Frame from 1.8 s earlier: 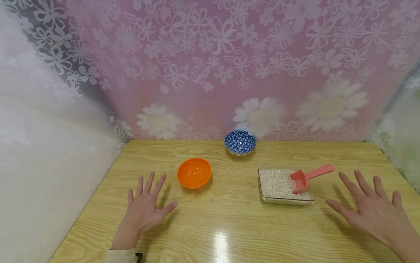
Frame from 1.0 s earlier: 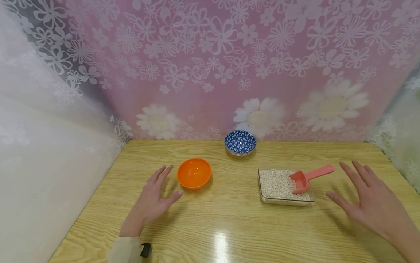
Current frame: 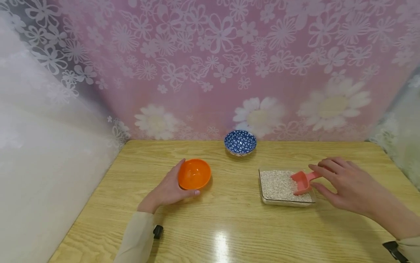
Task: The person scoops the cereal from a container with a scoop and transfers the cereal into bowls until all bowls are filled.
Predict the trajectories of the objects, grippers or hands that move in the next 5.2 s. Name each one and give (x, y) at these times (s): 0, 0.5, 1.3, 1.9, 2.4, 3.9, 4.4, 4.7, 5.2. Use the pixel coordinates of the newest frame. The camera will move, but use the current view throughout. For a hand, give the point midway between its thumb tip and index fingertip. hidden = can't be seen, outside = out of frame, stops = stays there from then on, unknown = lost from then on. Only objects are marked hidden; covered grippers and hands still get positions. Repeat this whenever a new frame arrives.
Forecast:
orange plastic bowl: (194, 175) (197, 176) (221, 181) stops
left hand: (196, 174) (200, 175) (223, 181) (226, 183) (242, 174) (278, 179) stops
right hand: (311, 177) (317, 179) (319, 182) (318, 181) (319, 181) (316, 182) (309, 184) (314, 184) (317, 184)

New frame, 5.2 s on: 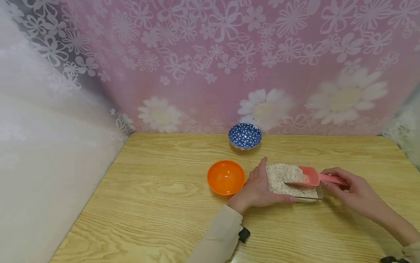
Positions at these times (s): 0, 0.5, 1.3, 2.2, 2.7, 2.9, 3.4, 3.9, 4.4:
pink plastic scoop: (316, 177) (306, 177) (318, 171) (312, 164) (302, 164) (297, 163) (277, 166) (257, 167) (246, 170)
right hand: (324, 180) (315, 180) (330, 174) (323, 168) (314, 167) (308, 167) (289, 167) (267, 169) (254, 168)

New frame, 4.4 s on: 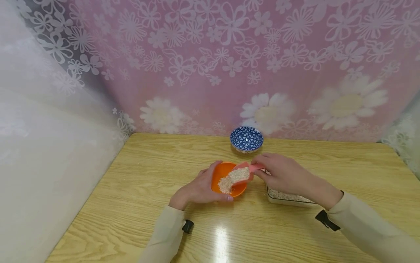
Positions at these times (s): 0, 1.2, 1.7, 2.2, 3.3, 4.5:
pink plastic scoop: (248, 172) (266, 168) (296, 173) (304, 181) (327, 179) (325, 180)
left hand: (231, 178) (229, 175) (245, 165) (275, 173) (285, 179) (284, 179)
right hand: (256, 171) (277, 169) (306, 175) (315, 182) (335, 180) (332, 183)

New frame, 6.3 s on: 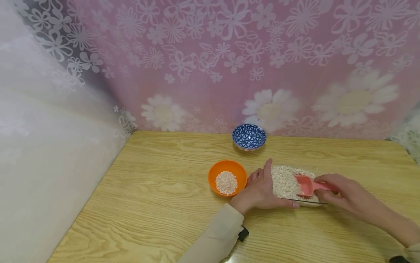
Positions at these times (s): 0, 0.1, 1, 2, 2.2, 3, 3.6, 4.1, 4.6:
pink plastic scoop: (312, 186) (313, 187) (313, 185) (320, 175) (320, 174) (308, 169) (293, 166) (275, 167) (259, 170)
left hand: (287, 178) (288, 179) (288, 178) (288, 178) (288, 173) (238, 165) (229, 175) stops
right hand: (318, 189) (319, 188) (326, 186) (331, 179) (332, 177) (319, 172) (306, 170) (287, 169) (271, 172)

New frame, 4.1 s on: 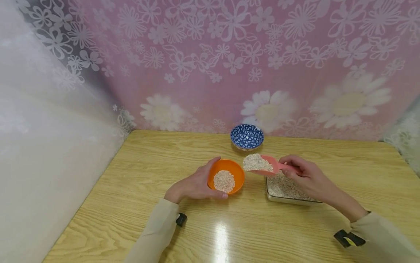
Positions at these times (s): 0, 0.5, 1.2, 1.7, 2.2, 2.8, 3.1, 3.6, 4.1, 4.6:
pink plastic scoop: (272, 166) (256, 169) (247, 169) (245, 167) (246, 166) (255, 169) (263, 168) (287, 168) (297, 173) (306, 180)
left hand: (228, 175) (228, 175) (228, 174) (228, 174) (228, 174) (228, 171) (233, 167) (242, 168) (261, 170) (284, 175)
right hand: (284, 169) (269, 172) (255, 171) (254, 168) (256, 166) (267, 170) (277, 170) (300, 170) (311, 176) (318, 181)

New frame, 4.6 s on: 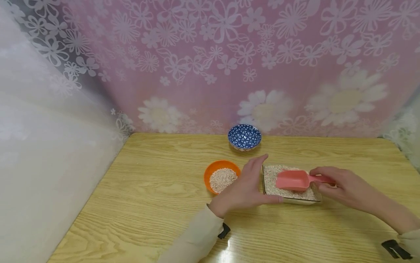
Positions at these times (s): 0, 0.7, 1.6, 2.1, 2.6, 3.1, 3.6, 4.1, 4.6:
pink plastic scoop: (304, 180) (321, 174) (315, 180) (309, 183) (304, 184) (312, 180) (317, 178) (315, 177) (315, 174)
right hand: (316, 180) (332, 176) (320, 180) (318, 183) (313, 186) (324, 182) (329, 179) (328, 178) (326, 175)

